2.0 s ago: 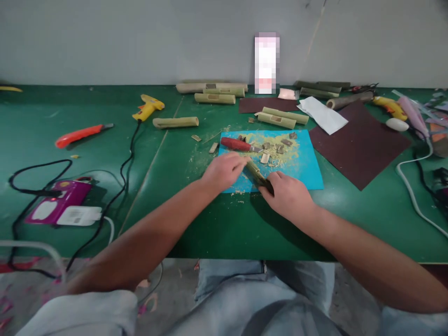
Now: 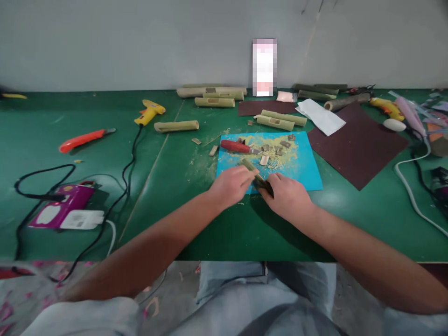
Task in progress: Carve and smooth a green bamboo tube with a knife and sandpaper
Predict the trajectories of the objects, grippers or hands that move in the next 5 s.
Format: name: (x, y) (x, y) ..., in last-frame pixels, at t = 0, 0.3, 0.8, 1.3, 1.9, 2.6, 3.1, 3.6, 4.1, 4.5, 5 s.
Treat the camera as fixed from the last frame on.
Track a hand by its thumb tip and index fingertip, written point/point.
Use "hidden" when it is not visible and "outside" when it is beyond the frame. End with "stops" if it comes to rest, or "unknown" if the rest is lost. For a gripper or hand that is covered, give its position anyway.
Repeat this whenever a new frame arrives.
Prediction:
left hand: (250, 171)/(256, 166) (248, 169)/(254, 165) (248, 168)/(253, 164) (248, 168)/(254, 164) (244, 161)/(247, 159) (241, 162)/(240, 153) (239, 163)/(238, 142) (242, 162)/(245, 159) (245, 167)/(248, 162) stops

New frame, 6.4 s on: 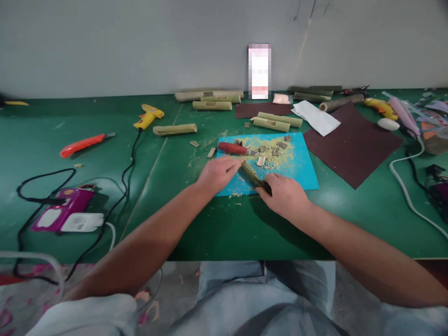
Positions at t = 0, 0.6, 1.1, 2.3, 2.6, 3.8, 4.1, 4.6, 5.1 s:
small folded piece of brown sandpaper: (232, 168) (235, 167) (235, 165) (236, 166) (235, 165) (234, 164) (233, 163) (231, 161) (228, 159)
left hand: (242, 167)/(247, 163) (242, 165)/(247, 159) (243, 163)/(247, 160) (243, 165)/(247, 159) (242, 163)/(247, 159) (242, 160)/(245, 156) (248, 168)/(249, 166) (250, 171)/(251, 168) (239, 156)/(242, 160)

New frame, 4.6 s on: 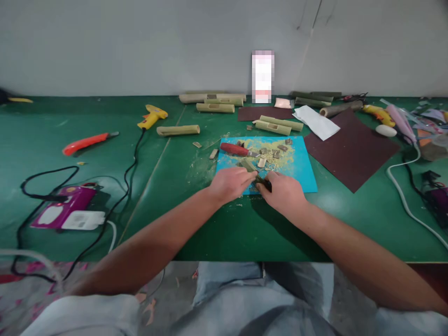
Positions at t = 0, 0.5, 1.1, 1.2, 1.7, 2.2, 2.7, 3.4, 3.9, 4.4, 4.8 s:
small folded piece of brown sandpaper: (232, 161) (230, 159) (235, 164) (239, 168) hidden hidden hidden hidden hidden hidden (241, 175)
left hand: (251, 171)/(252, 168) (241, 156)/(244, 160) (244, 160)/(249, 156) (248, 166)/(252, 162) (247, 168)/(251, 162) (247, 168)/(252, 164) (248, 167)/(252, 162) (251, 172)/(256, 167) (250, 172)/(255, 167) (245, 165)/(249, 160) (247, 169)/(252, 165)

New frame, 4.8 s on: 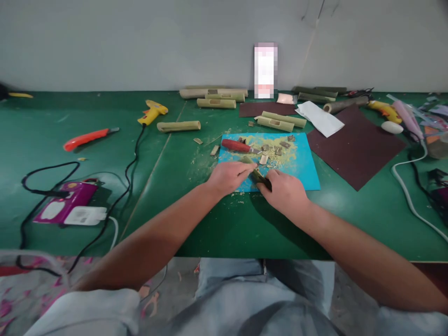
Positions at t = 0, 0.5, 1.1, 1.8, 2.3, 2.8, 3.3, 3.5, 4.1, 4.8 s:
small folded piece of brown sandpaper: (243, 173) (243, 168) (240, 164) (242, 170) (239, 167) (241, 169) (240, 163) hidden hidden hidden

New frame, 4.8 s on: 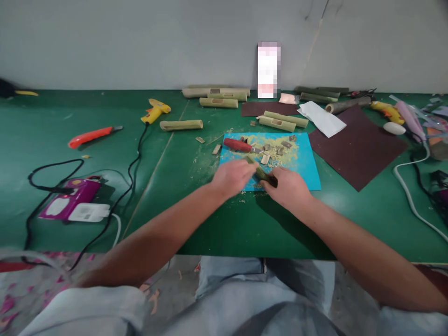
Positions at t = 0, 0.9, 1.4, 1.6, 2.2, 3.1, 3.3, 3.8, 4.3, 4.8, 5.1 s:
left hand: (253, 168)/(256, 162) (253, 165)/(256, 162) (251, 165)/(255, 160) (252, 167)/(256, 162) (252, 167)/(255, 162) (243, 156)/(250, 150) (246, 161)/(253, 156) (247, 165)/(251, 163) (245, 159)/(245, 156) (246, 159)/(247, 157) (245, 155)/(249, 155)

